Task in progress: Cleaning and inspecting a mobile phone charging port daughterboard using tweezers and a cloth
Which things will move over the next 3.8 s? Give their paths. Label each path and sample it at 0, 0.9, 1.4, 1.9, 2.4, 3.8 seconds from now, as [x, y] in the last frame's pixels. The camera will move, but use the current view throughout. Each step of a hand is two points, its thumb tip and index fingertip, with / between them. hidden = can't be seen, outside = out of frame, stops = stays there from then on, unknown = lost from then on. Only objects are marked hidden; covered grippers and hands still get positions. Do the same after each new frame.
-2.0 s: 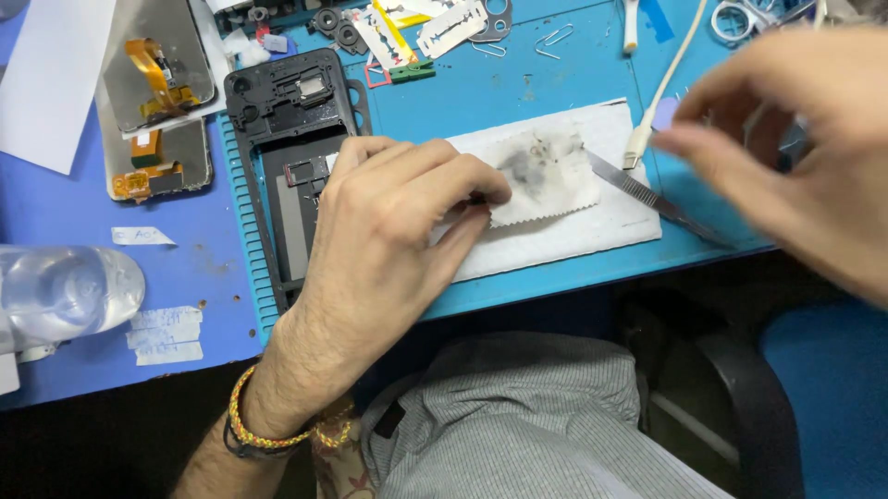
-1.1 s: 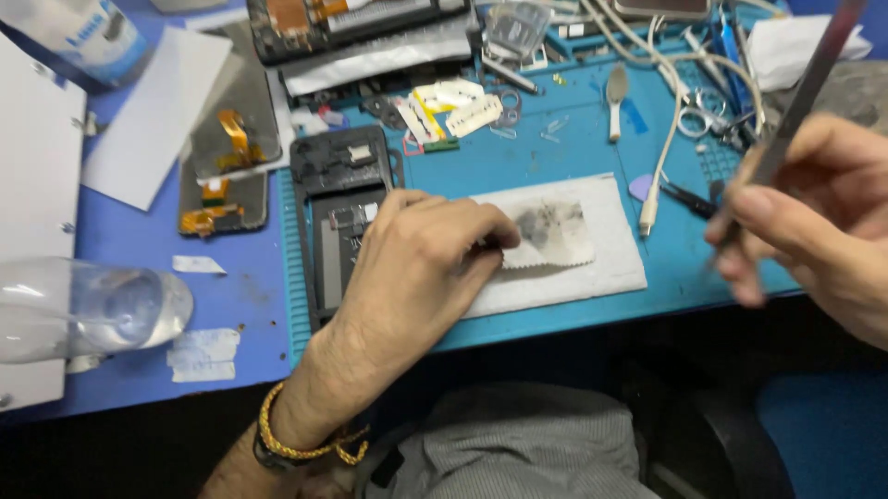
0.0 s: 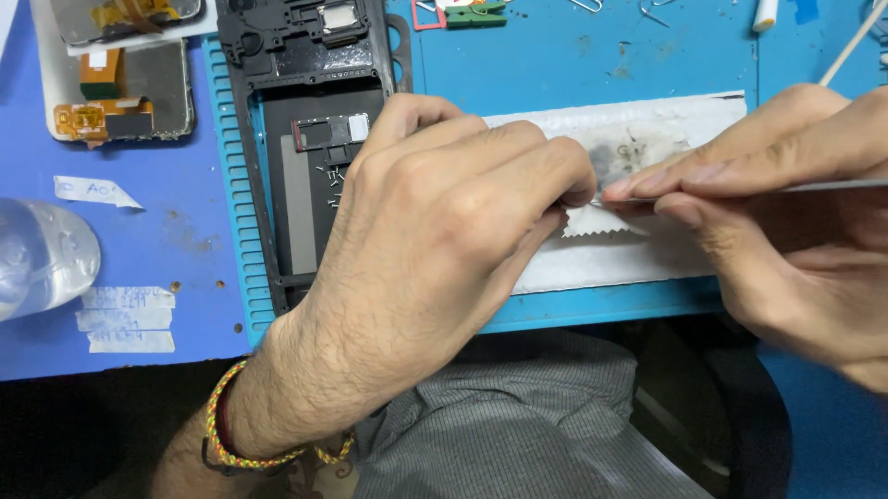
metal tweezers: [760, 191] [754, 169] [757, 157] [753, 161] [749, 159] [746, 166]
stained white cleaning cloth: [624, 180] [620, 179] [620, 181] [617, 187] [610, 194] [609, 191]
left hand: [548, 181]/[557, 199] [571, 218]/[588, 103] [557, 218]/[582, 95] [544, 208]/[568, 96] [548, 204]/[576, 74] [538, 211]/[580, 43]
right hand: [659, 176]/[653, 200] [652, 162]/[683, 165] [617, 173]/[662, 165] [626, 172]/[658, 167] [619, 179]/[634, 175] [646, 148]/[669, 168]

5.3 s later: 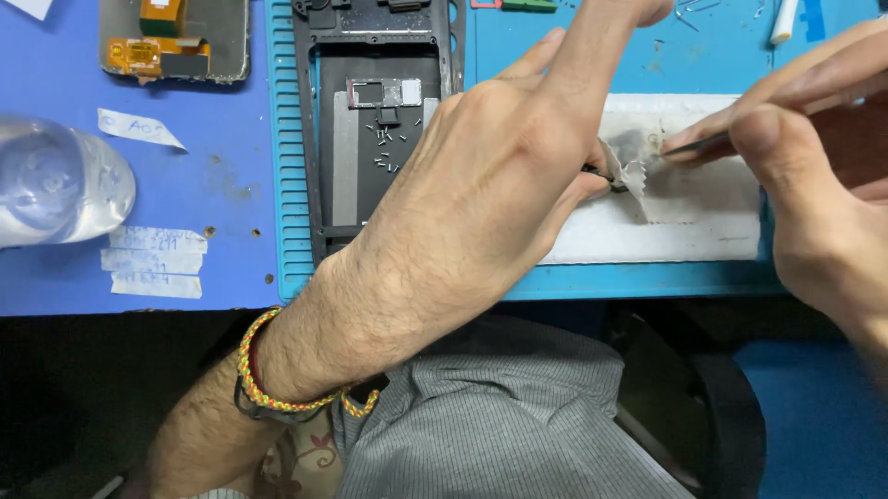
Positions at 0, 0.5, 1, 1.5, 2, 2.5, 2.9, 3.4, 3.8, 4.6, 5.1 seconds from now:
metal tweezers: [798, 109] [774, 144] [766, 158] [767, 148] [764, 137] [753, 111] [757, 123] [785, 141] [790, 148] [776, 133] [772, 128]
stained white cleaning cloth: [658, 166] [645, 167] [642, 166] [644, 167] [646, 172] [637, 173] [636, 170] [648, 164] [657, 162] [646, 168] [643, 169]
left hand: [582, 193]/outside [583, 196]/[647, 4] [584, 196]/[653, 9] [573, 172]/[653, 23] [586, 193]/outside [591, 173]/outside [579, 191]/outside [581, 195]/[655, 10] [592, 197]/[658, 19] [588, 198]/outside [589, 201]/[654, 3]
right hand: [731, 98]/[763, 104] [692, 133]/[720, 138] [666, 145]/[664, 172] [653, 146]/[664, 174] [651, 142]/[646, 156] [640, 155]/[684, 118] [647, 143]/[689, 120] [702, 128]/[740, 128] [677, 152]/[721, 139] [664, 143]/[677, 155] [660, 145]/[696, 136]

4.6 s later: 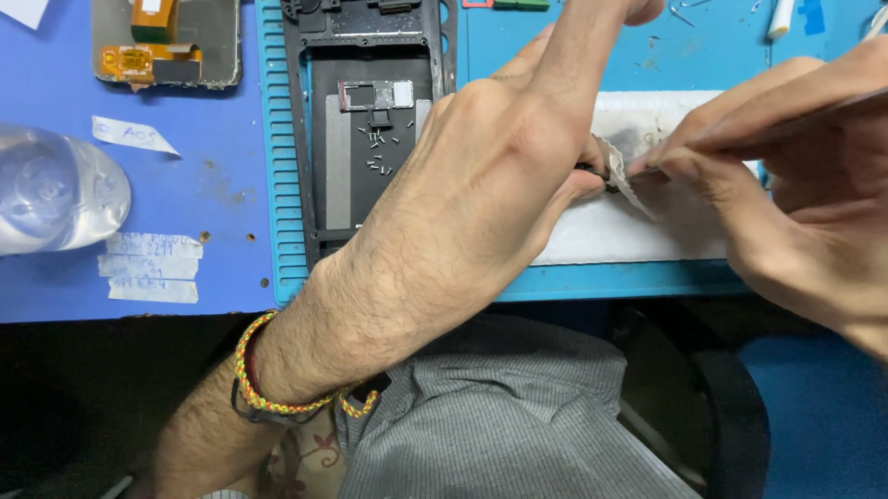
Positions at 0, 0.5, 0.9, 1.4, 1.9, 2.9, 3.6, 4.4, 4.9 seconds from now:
metal tweezers: [770, 129] [766, 125] [767, 116] [762, 95] [761, 102] [754, 101] [772, 114] [802, 199] [787, 184]
stained white cleaning cloth: [638, 166] [635, 168] [638, 173] [640, 181] [638, 184] [631, 184] [641, 179] [652, 176] [649, 165]
small charging port daughterboard: [597, 175] [594, 172] [595, 174] [610, 185] [607, 185] [599, 186] [604, 183] [603, 185] [617, 175]
left hand: [582, 196]/outside [584, 200]/[641, 0] [585, 198]/outside [610, 180]/[610, 112] [589, 181]/[615, 72] [584, 187]/[612, 63] [579, 176]/[619, 53] [585, 198]/[605, 108] [596, 186]/[621, 86]
right hand: [657, 141]/[670, 153] [654, 143]/[689, 133] [643, 147]/[692, 130] [658, 114]/[723, 92] [649, 134]/[711, 103] [645, 140]/[703, 101] [686, 120]/[746, 97] [686, 166]/[669, 186] [672, 158]/[665, 186]

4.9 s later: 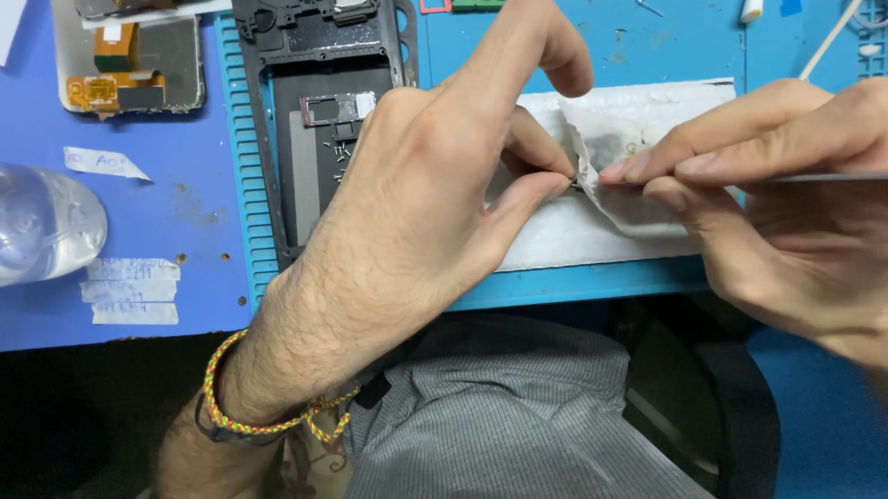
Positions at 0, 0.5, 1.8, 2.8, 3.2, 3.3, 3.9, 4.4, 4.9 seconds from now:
metal tweezers: [756, 180] [759, 173] [734, 107] [735, 112] [735, 121] [760, 114] [761, 152] [764, 162] [754, 133]
stained white cleaning cloth: [617, 166] [618, 167] [601, 192] [597, 193] [601, 190] [617, 187] stops
small charging port daughterboard: [573, 183] [575, 187] [566, 199] [564, 201] [561, 200] [561, 198] [580, 190] stops
left hand: [559, 192]/[562, 96] [559, 192]/[570, 85] [556, 191]/[562, 88] [555, 193]/[559, 86] [545, 194]/[558, 87] [542, 201]/[557, 88] [556, 206]/[571, 90] [553, 205]/[570, 94] [553, 198]/[580, 92]
right hand: [639, 158]/[636, 187] [640, 159]/[668, 199] [618, 147]/[680, 109] [619, 148]/[676, 118] [628, 141]/[686, 119] [657, 123]/[715, 102] [638, 177]/[691, 158] [643, 171]/[683, 169] [630, 178]/[680, 141]

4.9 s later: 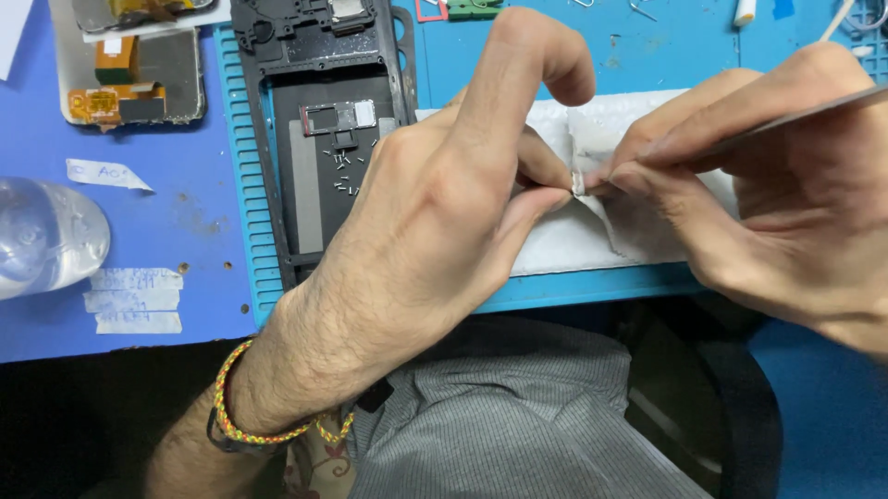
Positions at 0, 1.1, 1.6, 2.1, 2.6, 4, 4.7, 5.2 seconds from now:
metal tweezers: [742, 137] [730, 130] [730, 150] [738, 142] [746, 158] [738, 146] [739, 140] [746, 143]
stained white cleaning cloth: [608, 187] [593, 200] [593, 188] [595, 196] stops
small charging port daughterboard: [572, 195] [558, 207] [560, 208] [563, 210] [565, 214] stops
left hand: [546, 203]/[568, 101] [532, 216]/[556, 112] [531, 216]/[553, 119] [535, 215]/[560, 120] stops
right hand: [622, 183]/[670, 146] [609, 175]/[650, 142] [617, 186]/[659, 156] [619, 197]/[651, 154] [626, 193]/[661, 171] [627, 186]/[660, 152] [616, 189]/[658, 161] [622, 183]/[651, 168]

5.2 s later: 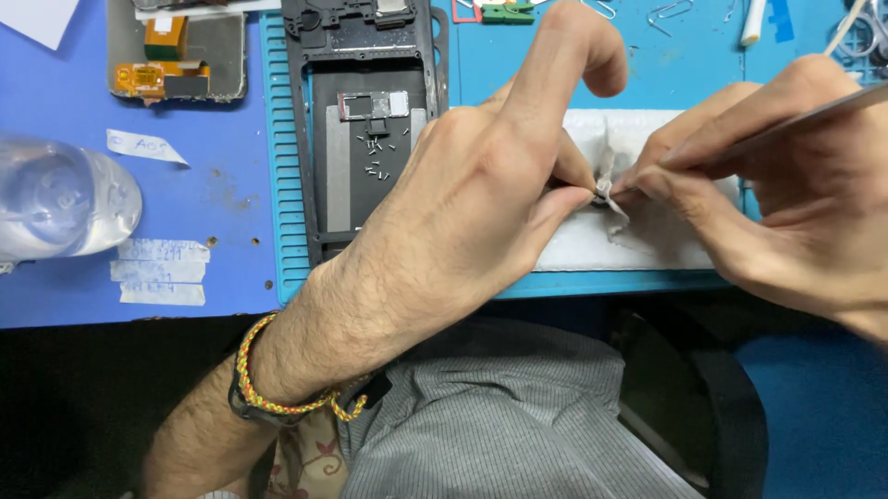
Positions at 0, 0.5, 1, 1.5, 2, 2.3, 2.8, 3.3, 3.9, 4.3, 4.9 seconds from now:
metal tweezers: [756, 137] [819, 153] [794, 110] [846, 2] outside outside outside outside outside stops
stained white cleaning cloth: [622, 183] [643, 184] [665, 157] [704, 86] outside [706, 26] [698, 33] [674, 15] [661, 31] [652, 34] [649, 30]
small charging port daughterboard: [594, 198] [598, 197] [599, 203] [632, 172] outside outside outside [639, 18] [668, 19] [672, 22] [654, 25]
left hand: [554, 202]/[598, 103] [559, 194]/[601, 70] [562, 197]/[603, 72] [619, 166]/[643, 118] outside outside outside outside outside outside outside
right hand: [640, 173]/[668, 159] [766, 156]/[710, 149] [691, 108]/[693, 133] [768, 28]/[739, 48] outside outside/[672, 5] outside/[668, 5] [685, 71]/[676, 22] [671, 83]/[657, 48] [681, 78]/[661, 57] [691, 64]/[669, 62]

